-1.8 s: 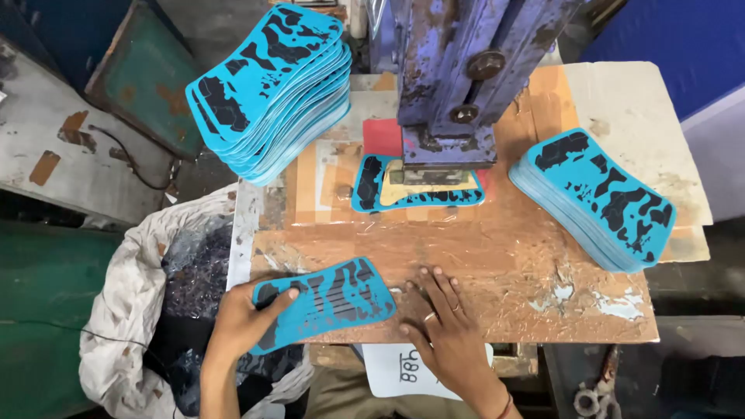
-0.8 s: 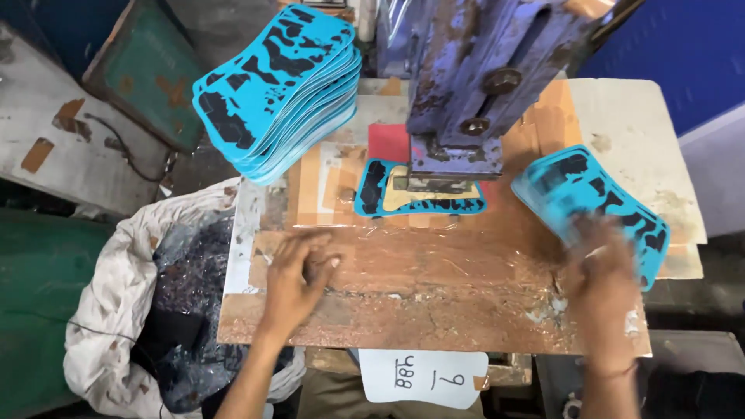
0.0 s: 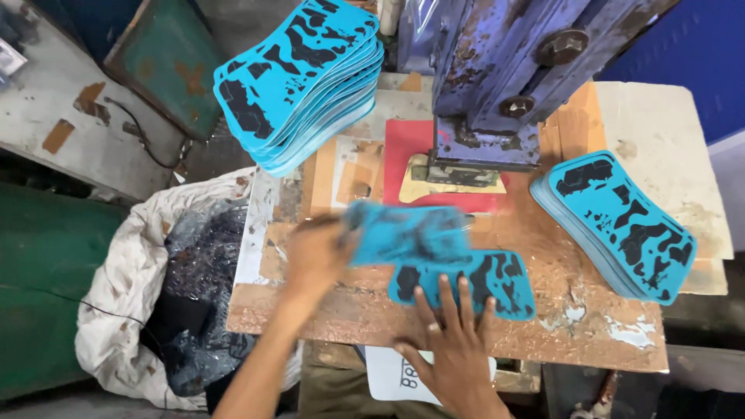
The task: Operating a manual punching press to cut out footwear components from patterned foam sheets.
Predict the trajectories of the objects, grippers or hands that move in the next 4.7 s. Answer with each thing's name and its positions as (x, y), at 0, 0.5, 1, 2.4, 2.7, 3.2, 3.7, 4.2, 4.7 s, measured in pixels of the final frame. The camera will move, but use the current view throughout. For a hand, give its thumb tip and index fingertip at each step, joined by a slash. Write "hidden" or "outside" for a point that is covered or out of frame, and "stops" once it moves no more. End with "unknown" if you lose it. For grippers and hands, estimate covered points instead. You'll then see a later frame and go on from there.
blue and black patterned foam piece: (407, 235) (331, 306) (331, 301) (291, 63) stops
blue and black patterned foam piece: (462, 283) (437, 192) (440, 188) (440, 188) (439, 191) (337, 262) (331, 292) (331, 291) (278, 129)
blue and black patterned foam piece: (622, 223) (622, 223) (622, 223) (556, 258) (473, 270) (467, 278) (440, 190) stops
blue and black patterned foam piece: hidden hidden hidden (624, 226) (624, 226) (624, 226) (624, 226) (624, 226) (605, 210)
left hand: (358, 232)/(352, 231) (305, 293)/(303, 287) (307, 291)/(307, 268) (350, 252)/(342, 226) (375, 205)/(360, 177) (293, 271)/(289, 268) (305, 283)/(304, 278) (301, 284)/(301, 276) (235, 142)/(227, 122)
right hand: (399, 346)/(421, 292) (375, 250)/(387, 202) (414, 314)/(424, 270) (525, 279)/(529, 258) (443, 287)/(454, 270) (405, 351)/(422, 293) (371, 246)/(390, 202) (412, 314)/(420, 276) (584, 231)/(641, 192)

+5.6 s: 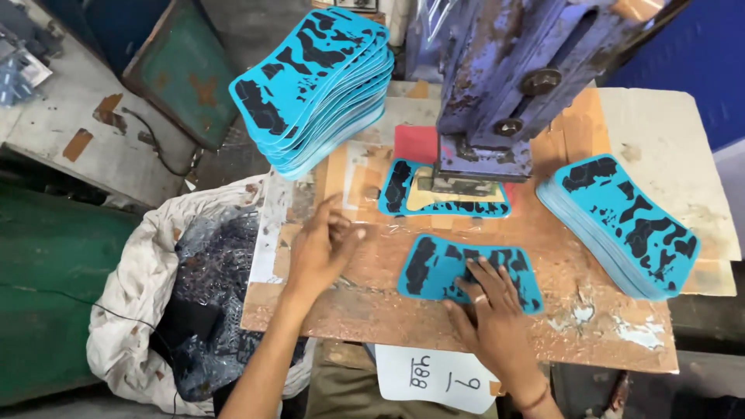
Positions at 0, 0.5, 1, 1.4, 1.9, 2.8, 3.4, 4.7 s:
blue and black patterned foam piece: (445, 193) (420, 235) (341, 290) (340, 292) (312, 199) (295, 77) stops
blue and black patterned foam piece: (469, 274) (457, 278) (439, 197) (435, 196) (435, 196) (435, 196) (445, 214) (344, 295)
blue and black patterned foam piece: (626, 221) (626, 221) (626, 221) (626, 221) (626, 221) (604, 189) (448, 271) (440, 193)
left hand: (361, 234)/(339, 195) (371, 239)/(369, 224) (312, 282)/(311, 278) (314, 285)/(309, 283) (271, 211)/(271, 212) (343, 256)/(336, 232) (401, 218)/(384, 222) (312, 286)/(308, 291)
right hand: (449, 304)/(460, 280) (404, 338)/(421, 287) (381, 248)/(396, 203) (418, 315)/(429, 272) (428, 316)/(436, 280) (609, 226)/(611, 217) (387, 340)/(409, 287) (418, 322)/(428, 281)

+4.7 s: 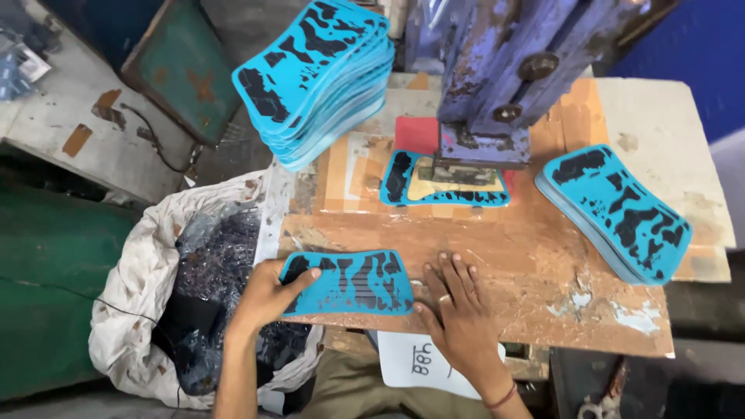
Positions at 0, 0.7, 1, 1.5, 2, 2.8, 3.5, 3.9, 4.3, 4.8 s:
blue and black patterned foam piece: (347, 283) (309, 59) (309, 59) (309, 59) (309, 59) (309, 59) (309, 59) hidden hidden hidden
blue and black patterned foam piece: (445, 184) (445, 184) (445, 184) (455, 183) (328, 258) (345, 279) (330, 201) (313, 63) stops
blue and black patterned foam piece: (617, 211) (528, 265) (482, 258) (493, 271) (490, 272) (448, 183) stops
blue and black patterned foam piece: hidden (623, 207) (623, 207) outside (632, 205) (632, 205) (632, 205) (627, 199) (487, 259) (474, 261)
left hand: (315, 274)/(311, 279) (253, 140)/(226, 114) (361, 241)/(355, 213) (407, 182)/(395, 166) (285, 268)/(280, 262) (319, 273)/(319, 276) (291, 211)/(290, 206) (257, 78)/(196, 36) (358, 235)/(353, 211) (399, 180)/(385, 168)
right hand: (420, 309)/(430, 269) (525, 290)/(524, 258) (455, 288)/(471, 247) outside (431, 324)/(454, 278) (405, 269)/(419, 224) (427, 304)/(437, 266) (587, 216)/(661, 176) (446, 293)/(469, 246) (439, 284)/(455, 247)

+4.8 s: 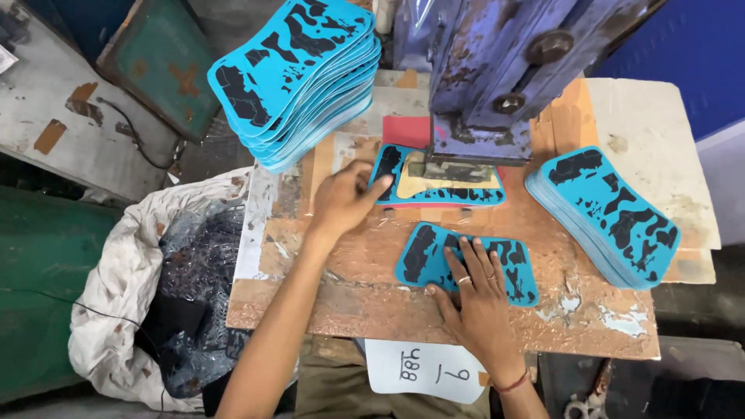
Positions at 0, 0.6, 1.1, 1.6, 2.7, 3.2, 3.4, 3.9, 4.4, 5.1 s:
blue and black patterned foam piece: (439, 180) (312, 277) (336, 279) (336, 271) (288, 55) (288, 55) (288, 55) (288, 55) (288, 55) hidden
blue and black patterned foam piece: (467, 264) (445, 203) (436, 188) (433, 178) (433, 178) (447, 178) (355, 223) (332, 279) (328, 279) (267, 41)
blue and black patterned foam piece: (610, 214) (610, 214) (610, 214) (610, 214) (454, 260) (459, 261) (460, 263) (438, 186) (426, 182) (426, 182)
blue and black patterned foam piece: hidden hidden hidden hidden (609, 212) (609, 212) (609, 212) (609, 212) (609, 212) (572, 199)
left hand: (389, 180)/(374, 167) (282, 281)/(286, 271) (307, 276)/(295, 284) (302, 269)/(297, 273) (336, 239)/(328, 206) (397, 176)/(380, 182) (310, 241)/(302, 243) (300, 277)/(298, 280) (298, 274)/(297, 269) (231, 46)/(203, 7)
right hand: (431, 288)/(447, 250) (392, 259)/(405, 208) (390, 261)/(401, 215) (414, 302)/(426, 262) (428, 287)/(439, 255) (411, 298)/(426, 259) (396, 334)/(417, 279) (369, 240)/(389, 195) (407, 306)/(419, 265) (555, 218)/(596, 181)

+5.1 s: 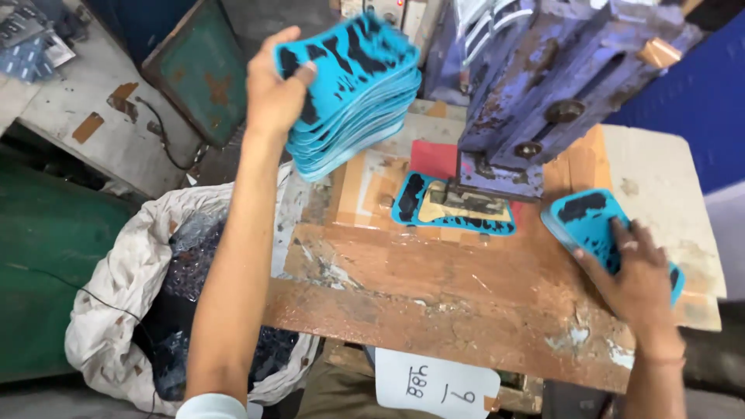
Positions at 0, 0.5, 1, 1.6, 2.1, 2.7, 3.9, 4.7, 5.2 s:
blue and black patterned foam piece: (346, 64) (360, 78) (360, 78) (360, 78) (360, 78) (360, 78) hidden hidden hidden
blue and black patterned foam piece: (453, 208) (453, 208) (474, 203) (354, 285) (355, 285) (354, 172) (357, 81) stops
blue and black patterned foam piece: (605, 239) (483, 286) (487, 285) (468, 207) (469, 208) (469, 208) (467, 210) (353, 290) (356, 291)
blue and black patterned foam piece: hidden (629, 259) (629, 259) (629, 259) (629, 259) (629, 259) (477, 297) (461, 208) (471, 210)
left hand: (313, 64)/(296, 29) (373, 254)/(367, 220) (432, 195)/(414, 199) (329, 279)/(323, 283) (328, 275)/(323, 278) (316, 170)/(313, 154) (423, 200)/(407, 192) (326, 275)/(325, 274) (329, 276)/(323, 278)
right hand: (584, 256)/(627, 226) (451, 322)/(465, 287) (449, 311)/(461, 285) (403, 252)/(423, 210) (425, 317)/(442, 276) (436, 330)/(449, 292) (451, 309)/(466, 277) (395, 250)/(415, 207) (402, 364)/(385, 322)

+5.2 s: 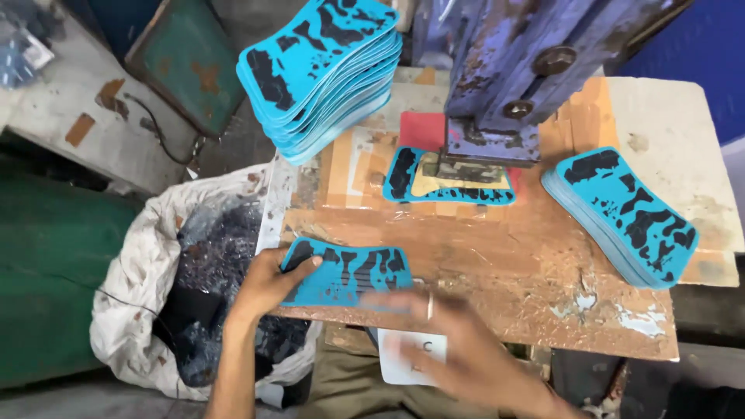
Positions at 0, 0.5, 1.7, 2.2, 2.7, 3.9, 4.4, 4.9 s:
blue and black patterned foam piece: (346, 274) (357, 269) (334, 44) (334, 44) (334, 44) hidden hidden hidden
blue and black patterned foam piece: (449, 180) (449, 180) (449, 180) (464, 179) (329, 289) (302, 55) (302, 55) hidden
blue and black patterned foam piece: (627, 213) (627, 213) (627, 213) (634, 199) (532, 256) (427, 186) stops
left hand: (318, 261)/(313, 264) (325, 256)/(319, 260) (371, 163)/(357, 129) (415, 174)/(399, 179) (292, 294)/(296, 271) unknown
right hand: (390, 345)/(372, 304) outside/(460, 402) unknown

